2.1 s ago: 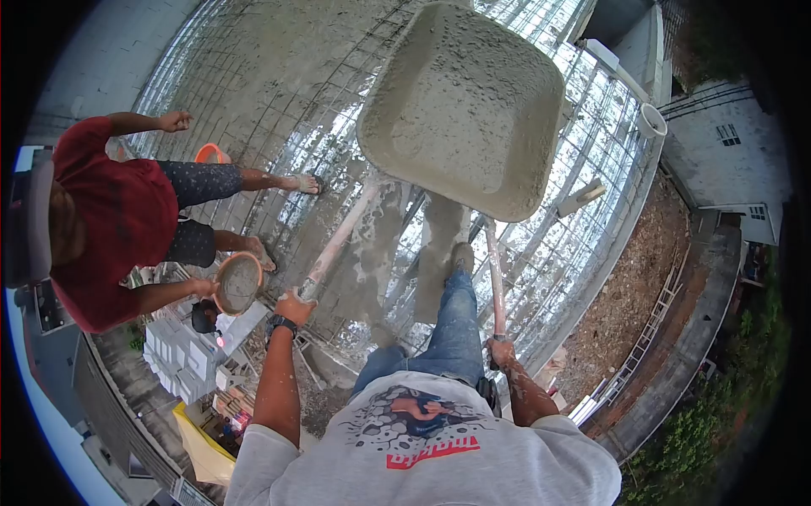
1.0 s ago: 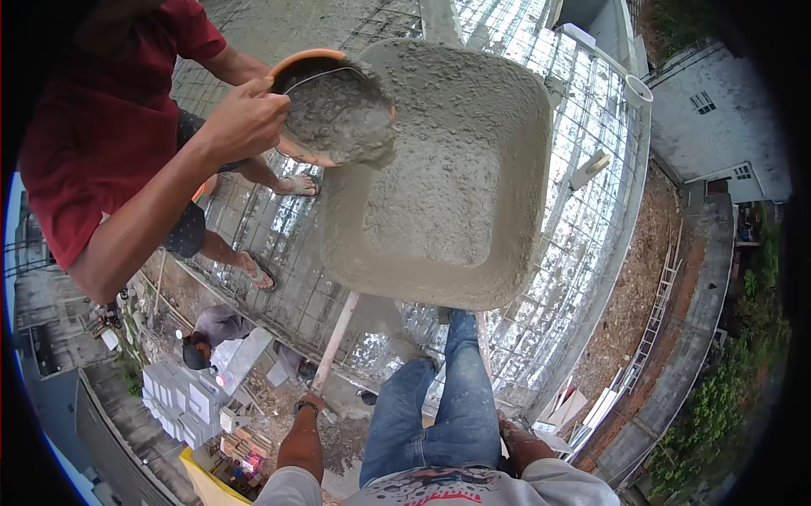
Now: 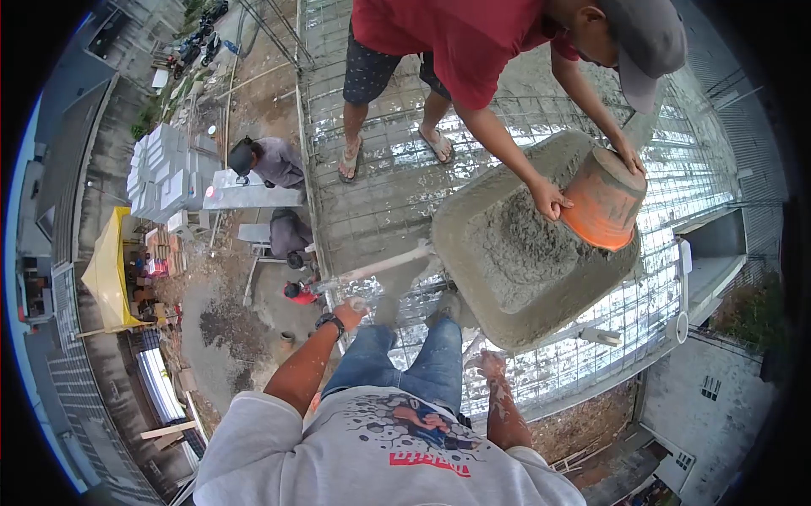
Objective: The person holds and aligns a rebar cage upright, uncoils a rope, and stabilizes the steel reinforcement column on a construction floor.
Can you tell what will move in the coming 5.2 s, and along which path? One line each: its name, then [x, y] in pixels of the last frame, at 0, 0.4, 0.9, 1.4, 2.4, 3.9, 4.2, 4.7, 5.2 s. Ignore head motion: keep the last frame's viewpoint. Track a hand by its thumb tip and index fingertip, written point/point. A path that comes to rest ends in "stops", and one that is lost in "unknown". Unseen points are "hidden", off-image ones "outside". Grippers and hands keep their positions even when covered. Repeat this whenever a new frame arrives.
left hand: [369, 311]/[355, 299] [359, 370]/[353, 369] [338, 398]/[336, 398] [306, 384]/[308, 387] [369, 403]/[370, 402] [308, 364]/[307, 364] [303, 364]/[304, 360] [297, 347]/[299, 343] [300, 341]/[301, 340]
right hand: [482, 350]/[482, 353] [497, 312]/[500, 319] [445, 315]/[453, 316] [405, 337]/[415, 336] [467, 276]/[473, 277] [435, 313]/[438, 318] [408, 310]/[413, 315] [445, 333]/[449, 342] [453, 336]/[457, 335]

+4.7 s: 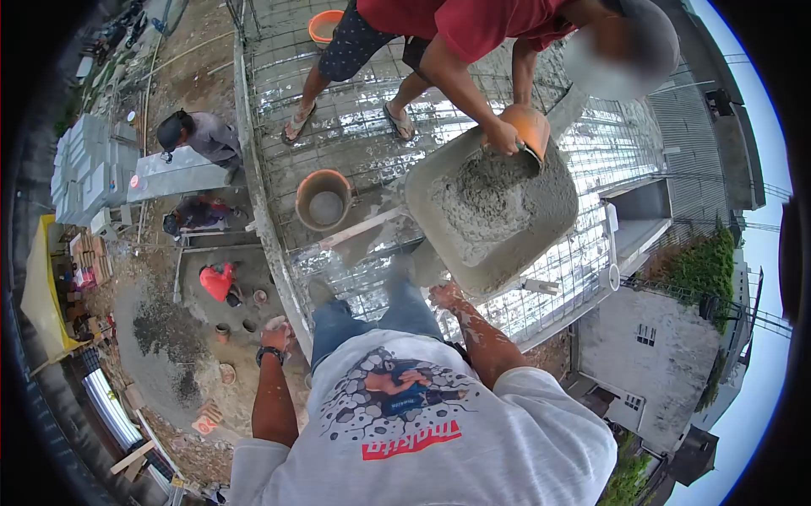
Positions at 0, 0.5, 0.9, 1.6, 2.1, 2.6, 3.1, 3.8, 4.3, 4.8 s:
left hand: [285, 324]/[285, 320] [291, 316]/[291, 315] [288, 324]/[289, 325] [287, 310]/[286, 305] [290, 314]/[290, 311] [293, 320]/[294, 319] [290, 303]/[292, 307] [302, 298]/[303, 301] [335, 285]/[326, 283] [400, 251]/[394, 253]
right hand: [429, 286]/[431, 294] [434, 288]/[436, 287] [431, 282]/[433, 285] [440, 293]/[439, 287] [436, 281]/[440, 282] [432, 279]/[435, 282] [436, 288]/[435, 288] [438, 295]/[439, 296] [468, 329]/[466, 332] [427, 387]/[423, 386]

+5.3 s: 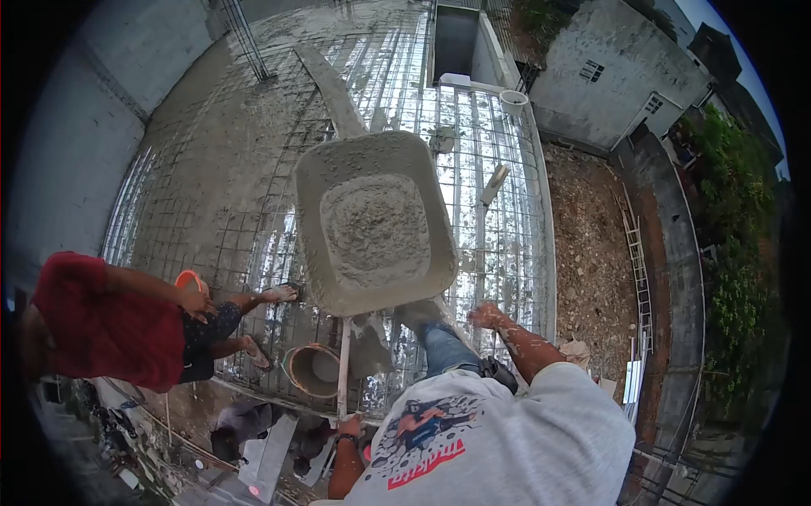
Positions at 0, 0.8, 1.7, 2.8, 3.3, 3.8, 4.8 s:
left hand: [362, 416]/[350, 420] [384, 424]/[374, 422] [371, 399]/[371, 395] [383, 439]/[386, 442] [379, 425]/[386, 430] [372, 425]/[376, 427] [370, 404]/[353, 419]
right hand: [469, 316]/[474, 318] [442, 304]/[450, 303] [484, 332]/[489, 335] [413, 321]/[412, 317] [423, 320]/[424, 319] [426, 319]/[435, 321] [445, 309]/[445, 307]

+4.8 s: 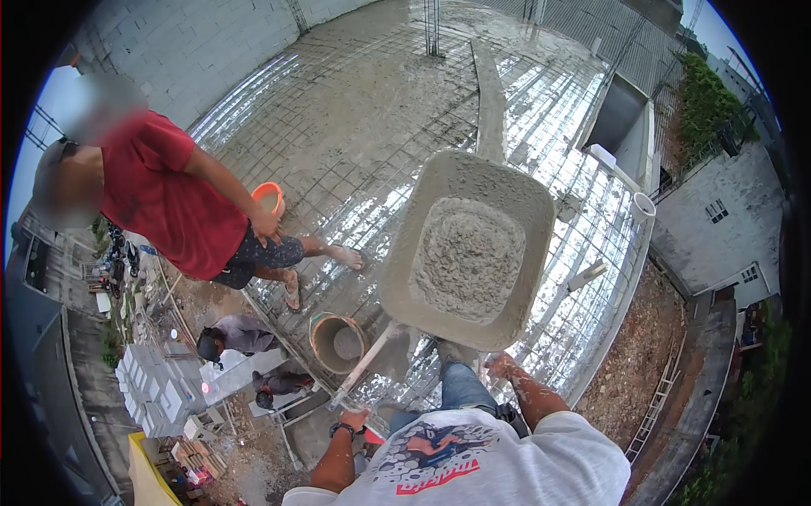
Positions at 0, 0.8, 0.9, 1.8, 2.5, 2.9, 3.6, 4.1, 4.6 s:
left hand: [369, 410]/[344, 411] [378, 423]/[362, 425] [362, 432]/[356, 439] [362, 452]/[351, 454] [373, 468]/[372, 470] [353, 470]/[357, 472] [365, 460]/[362, 456] [351, 432]/[349, 430] [369, 465]/[364, 461]
right hand: [486, 370]/[486, 368] [463, 346]/[464, 344] [455, 367]/[454, 365] [419, 389]/[424, 387] [395, 395]/[402, 389] [378, 393]/[385, 383] [469, 387]/[467, 385] [470, 399]/[474, 393] [439, 394]/[439, 389]

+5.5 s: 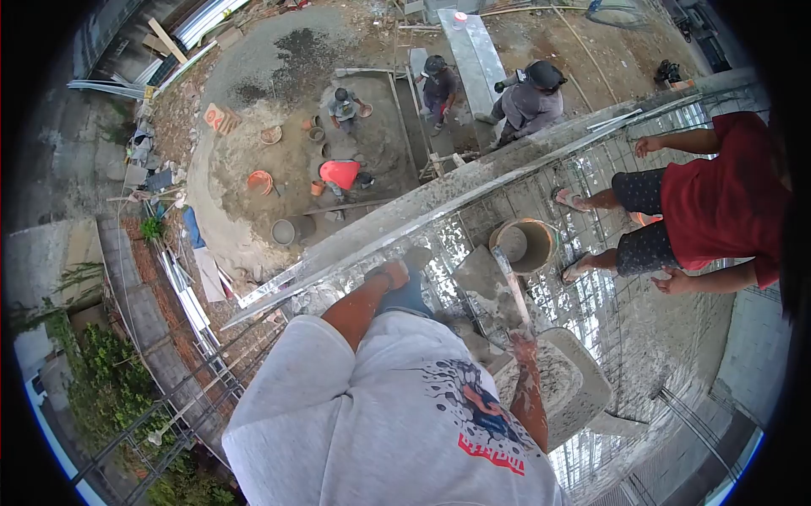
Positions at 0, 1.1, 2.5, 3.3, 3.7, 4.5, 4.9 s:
left hand: [408, 277]/[402, 274] [397, 272]/[391, 269] [209, 452]/[206, 450] [176, 434]/[172, 435] [181, 428]/[179, 430] [158, 381]/[154, 391] [157, 383]/[153, 394]
right hand: [510, 333]/[512, 333] [502, 324]/[506, 322] [460, 285]/[463, 284] [307, 282]/[316, 276] [367, 264]/[371, 257] [451, 245]/[447, 247] [446, 245]/[442, 249]

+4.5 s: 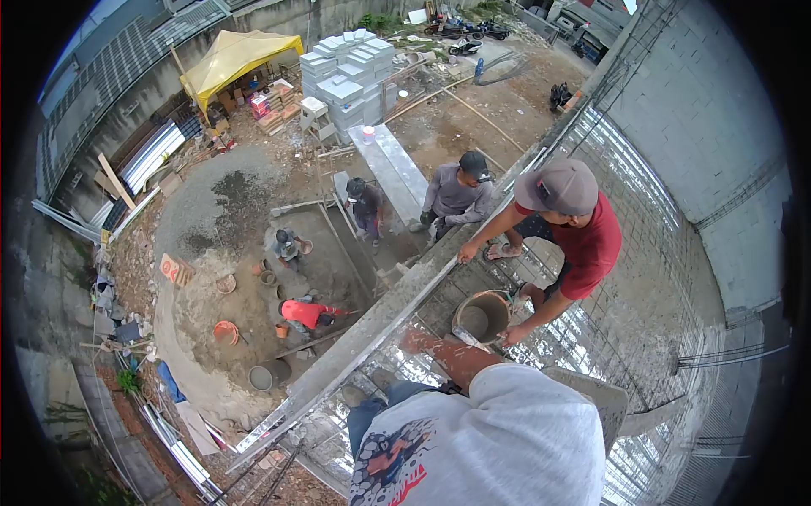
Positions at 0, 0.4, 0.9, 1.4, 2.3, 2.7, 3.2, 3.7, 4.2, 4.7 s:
left hand: [181, 505]/outside outside outside outside outside outside stops
right hand: [413, 339]/[410, 342] [410, 341]/[408, 346] [399, 346]/[403, 343] [338, 364]/[343, 369] unknown

